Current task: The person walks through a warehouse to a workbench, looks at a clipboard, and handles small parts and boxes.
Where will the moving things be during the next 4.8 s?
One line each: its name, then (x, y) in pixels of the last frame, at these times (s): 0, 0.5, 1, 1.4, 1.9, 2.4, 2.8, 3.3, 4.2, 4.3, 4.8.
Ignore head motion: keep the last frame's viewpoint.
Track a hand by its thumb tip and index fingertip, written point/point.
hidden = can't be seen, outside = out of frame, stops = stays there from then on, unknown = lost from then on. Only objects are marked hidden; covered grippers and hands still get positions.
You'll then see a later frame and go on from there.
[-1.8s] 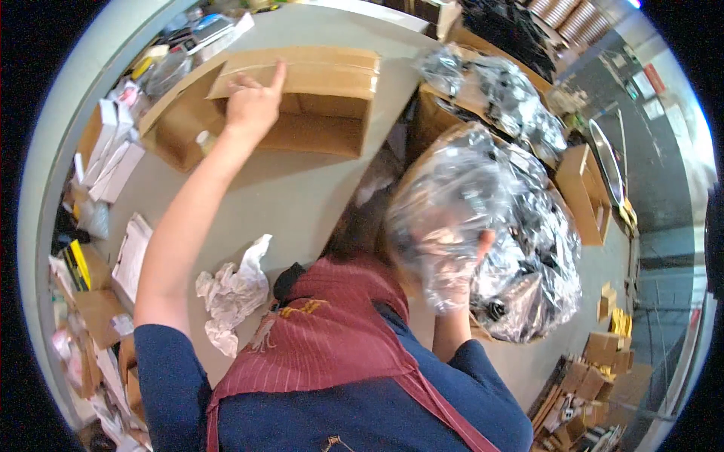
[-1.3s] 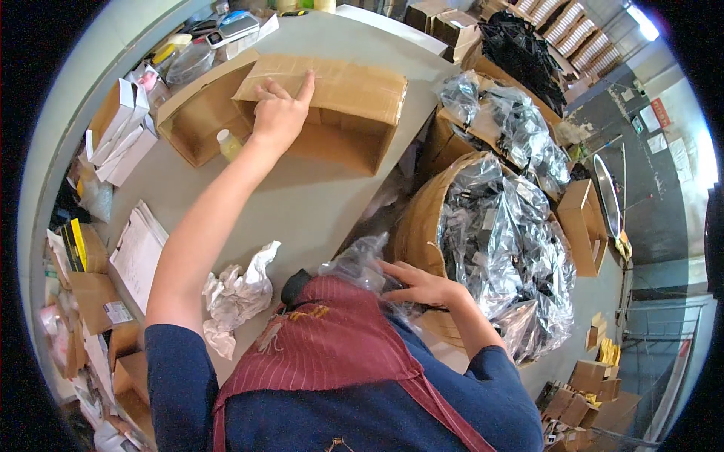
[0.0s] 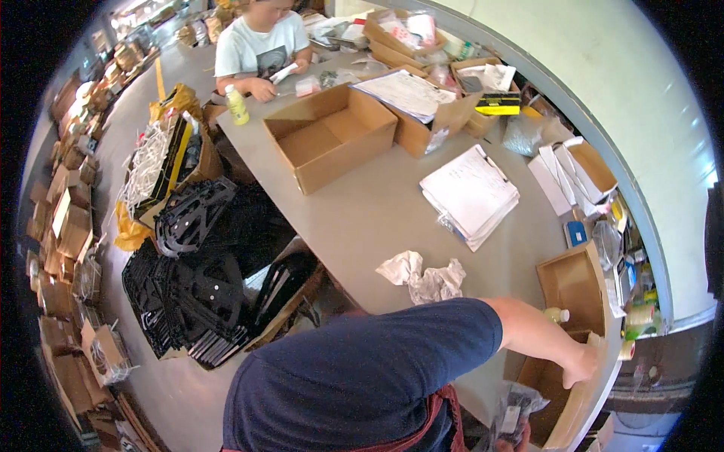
black corded part in clear plastic bag: (515, 412) (534, 365) (534, 370) (532, 379) (545, 372) (552, 375) (549, 369) stops
long taped cardboard box: (560, 395) (562, 391) (559, 397) (563, 397) (571, 399) (571, 399) (574, 401) (583, 387) (592, 370) stops
crumpled white paper: (424, 278) (424, 278) (424, 278) (424, 278) (424, 278) (421, 291) (431, 296) (427, 295) (454, 301) (468, 304) (452, 298)
left hand: (564, 384)/(573, 375) (578, 366)/(583, 366) (570, 364)/(591, 365) (564, 371)/(596, 368) (507, 356)/(533, 354) (429, 317)/(452, 311) (436, 318)/(453, 310) (434, 318)/(452, 310) (459, 327)/(479, 318) (465, 327)/(486, 321) (443, 309)/(461, 316)
right hand: (501, 435)/(525, 415) (536, 370)/(557, 358) (529, 385)/(542, 376) (528, 380)/(548, 379) (532, 382)/(551, 386) (541, 398)/(561, 392) (555, 444)/(580, 433) (558, 430)/(583, 418) (477, 343)/(494, 331) (467, 336)/(488, 324) (463, 357)/(466, 347)

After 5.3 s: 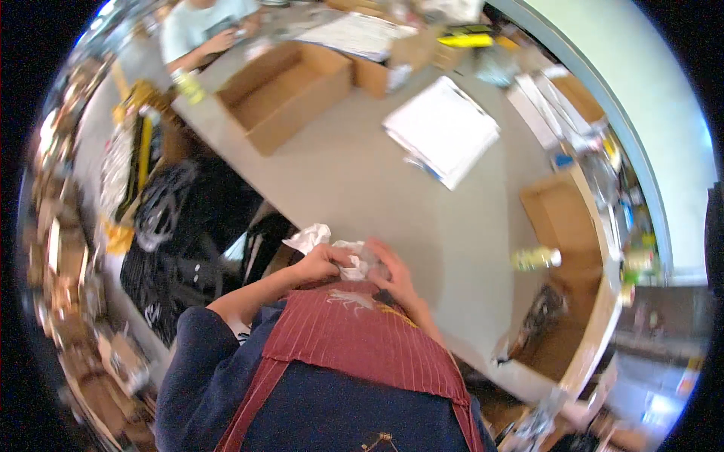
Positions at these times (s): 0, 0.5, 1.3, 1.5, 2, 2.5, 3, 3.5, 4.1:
crumpled white paper: (337, 252) (299, 239) (161, 185) (138, 149) (146, 157) stops
small clear plastic bag: (415, 163) (415, 163) (415, 163) (415, 163) (415, 163) (415, 163) (413, 159) (429, 185) (520, 185)
left hand: (335, 273)/(356, 267) (309, 276)/(295, 247) (158, 189)/(168, 175) (131, 150)/(144, 144) (159, 188)/(160, 176) (231, 243)/(230, 232) (258, 265)/(264, 262) (293, 270)/(294, 260) (297, 286)/(299, 281)
right hand: (373, 275)/(375, 246) (320, 247)/(311, 244) (293, 209)/(299, 194) (323, 228)/(332, 217) (338, 242)/(337, 232) (325, 233)/(325, 231) (420, 163)/(423, 150) (435, 193)/(433, 188) (364, 220)/(357, 223)

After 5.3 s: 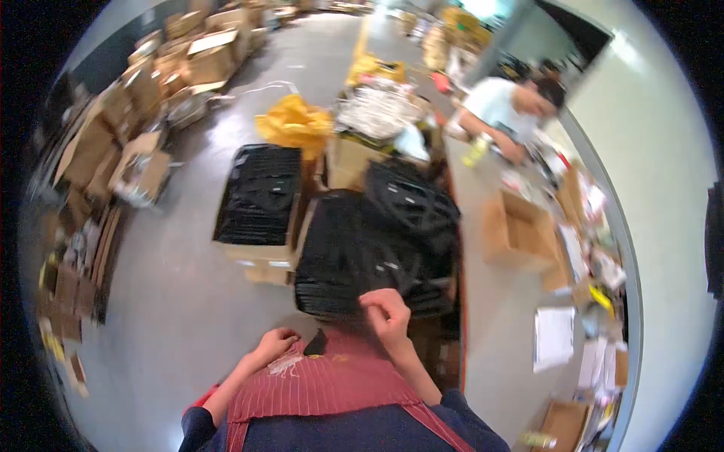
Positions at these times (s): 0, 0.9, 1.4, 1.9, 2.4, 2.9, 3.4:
left hand: (295, 338)/(296, 337) (161, 293)/(162, 295) (144, 268)/(147, 271) (125, 185)/(126, 187) (189, 108)/(190, 112) (205, 92)/(204, 96) (296, 50)/(296, 53)
right hand: (375, 303)/(370, 302) (181, 250)/(182, 253) (184, 182)/(186, 184) (216, 184)/(219, 189) (240, 133)/(241, 139) (282, 118)/(281, 121) (292, 92)/(289, 96)

